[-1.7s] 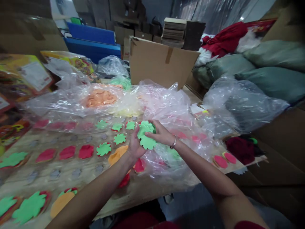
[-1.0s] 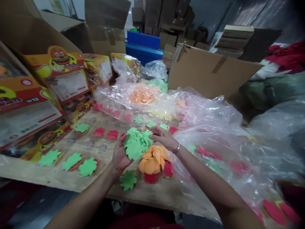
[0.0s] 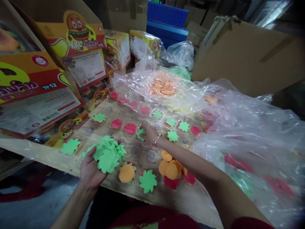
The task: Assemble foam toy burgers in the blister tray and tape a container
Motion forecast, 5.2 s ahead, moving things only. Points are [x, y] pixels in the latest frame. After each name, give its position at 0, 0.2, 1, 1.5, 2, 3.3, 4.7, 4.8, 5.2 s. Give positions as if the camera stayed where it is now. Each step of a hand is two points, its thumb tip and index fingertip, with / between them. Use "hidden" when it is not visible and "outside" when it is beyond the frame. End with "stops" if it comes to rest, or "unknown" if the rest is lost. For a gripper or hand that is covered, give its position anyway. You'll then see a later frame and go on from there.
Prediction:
stack of green foam lettuce: [109, 154] [113, 153] [120, 139] [110, 145] [109, 144] [110, 141] [120, 129] [122, 129] [127, 130]
green foam lettuce piece: hidden hidden hidden [128, 133] [125, 128] hidden [142, 134] stops
green foam lettuce piece: hidden hidden hidden hidden hidden [115, 130] hidden hidden [113, 120]
clear bag of orange foam discs: [163, 87] [163, 87] [163, 87] [163, 87] [163, 87] [163, 87] [155, 86] stops
left hand: [98, 149]/[106, 138] [102, 146]/[113, 136] [113, 133]/[124, 128] [98, 140]/[108, 135] [97, 139]/[108, 134] [95, 138]/[106, 132] [110, 122]/[119, 118] [113, 120]/[122, 118] [120, 121]/[128, 118]
right hand: [141, 135]/[140, 129] [140, 135]/[140, 127] [127, 156]/[123, 148] [129, 129]/[129, 129] [128, 128]/[126, 123] [117, 132]/[121, 129] unknown

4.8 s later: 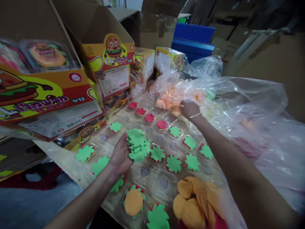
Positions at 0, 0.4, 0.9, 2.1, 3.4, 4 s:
stack of green foam lettuce: [138, 144] [142, 147] [141, 143] [140, 140] [134, 147] [127, 135]
green foam lettuce piece: hidden [140, 134] [160, 123] [163, 124] stops
green foam lettuce piece: hidden hidden hidden [144, 130] [151, 116] [151, 116]
left hand: [131, 134]/[140, 132] [137, 135]/[145, 133] [135, 134]/[140, 134] [135, 134]/[143, 131] [127, 132]/[135, 130] [123, 132]/[123, 123]
right hand: [174, 107]/[177, 111] [143, 142]/[147, 141] [162, 122]/[160, 118] [146, 129]/[147, 127] [143, 109]/[141, 109] [129, 121]/[131, 124]

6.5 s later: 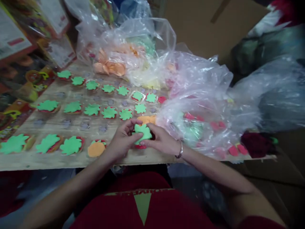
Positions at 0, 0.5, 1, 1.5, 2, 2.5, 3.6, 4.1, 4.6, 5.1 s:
stack of green foam lettuce: [142, 133] [169, 138] [158, 135] [159, 135] [160, 136] hidden hidden hidden hidden hidden
left hand: [143, 133]/[140, 123] [145, 142]/[145, 130] [145, 140]/[142, 127] [117, 144]/[112, 136] [128, 150]/[123, 144] [144, 142]/[142, 134] [144, 138]/[143, 137] [140, 142]/[135, 137] [139, 136]/[140, 139] [142, 137]/[142, 134]
right hand: [141, 143]/[141, 135] [171, 140]/[167, 136] [162, 136]/[160, 131] [153, 127]/[152, 128] [144, 142]/[143, 141] [156, 134]/[150, 128] [162, 138]/[160, 133] [147, 135]/[147, 132] [142, 140]/[142, 141] [211, 121]/[212, 116]

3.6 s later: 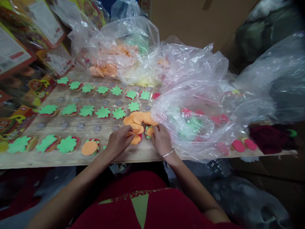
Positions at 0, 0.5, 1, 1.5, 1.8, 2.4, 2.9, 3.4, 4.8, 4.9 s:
left hand: [133, 135]/[133, 134] [127, 138]/[124, 134] [125, 132]/[129, 136] [132, 134]/[132, 131] [137, 128]/[137, 126] [138, 125]/[136, 123] [133, 118]/[132, 119] [124, 129]/[129, 127] [134, 124]/[132, 125] [134, 124]/[133, 125]
right hand: [154, 134]/[152, 129] [137, 132]/[138, 129] [129, 137]/[130, 137] [203, 113]/[205, 108] [231, 114]/[266, 108] [182, 110]/[180, 111] [185, 107]/[186, 105] [200, 122]/[195, 117] [185, 119]/[186, 120] [185, 119]/[185, 120]

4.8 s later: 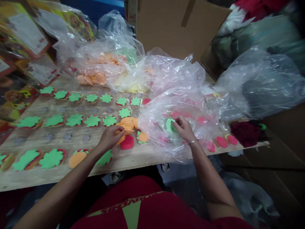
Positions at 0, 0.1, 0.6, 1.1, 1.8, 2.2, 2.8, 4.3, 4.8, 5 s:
green foam lettuce piece: [171, 125] [170, 126] [126, 143] [126, 143] [125, 144] [123, 144] hidden hidden hidden hidden
orange foam disc: hidden hidden hidden hidden [112, 138] [100, 143] [127, 142] stops
orange foam disc: hidden hidden hidden hidden hidden hidden hidden [82, 140] [71, 122] [75, 121]
orange foam disc: hidden hidden hidden hidden hidden hidden hidden [93, 132] [91, 123] [92, 122]
left hand: [124, 131]/[123, 132] [124, 131]/[123, 132] [124, 130]/[124, 131] [116, 138]/[115, 134] [112, 136]/[110, 133] [100, 140]/[95, 135] [123, 141]/[122, 138] [81, 139]/[83, 133] [70, 122]/[72, 117] [73, 122]/[74, 116]
right hand: [172, 122]/[173, 123] [172, 122]/[172, 123] [128, 139]/[126, 138] [128, 140]/[125, 138] [129, 141]/[125, 139] [127, 141]/[124, 138] [129, 132]/[130, 130] [87, 131]/[89, 129] [90, 118]/[89, 114] [102, 110]/[101, 108]

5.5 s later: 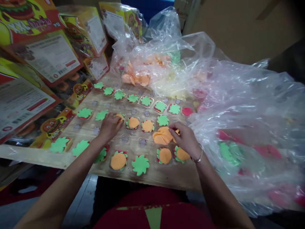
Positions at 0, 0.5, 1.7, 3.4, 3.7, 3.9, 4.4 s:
left hand: [122, 122]/[121, 122] [150, 136]/[151, 131] [91, 161]/[94, 160] unknown
right hand: [170, 130]/[169, 130] [169, 138]/[163, 134] [140, 168]/[134, 164] unknown

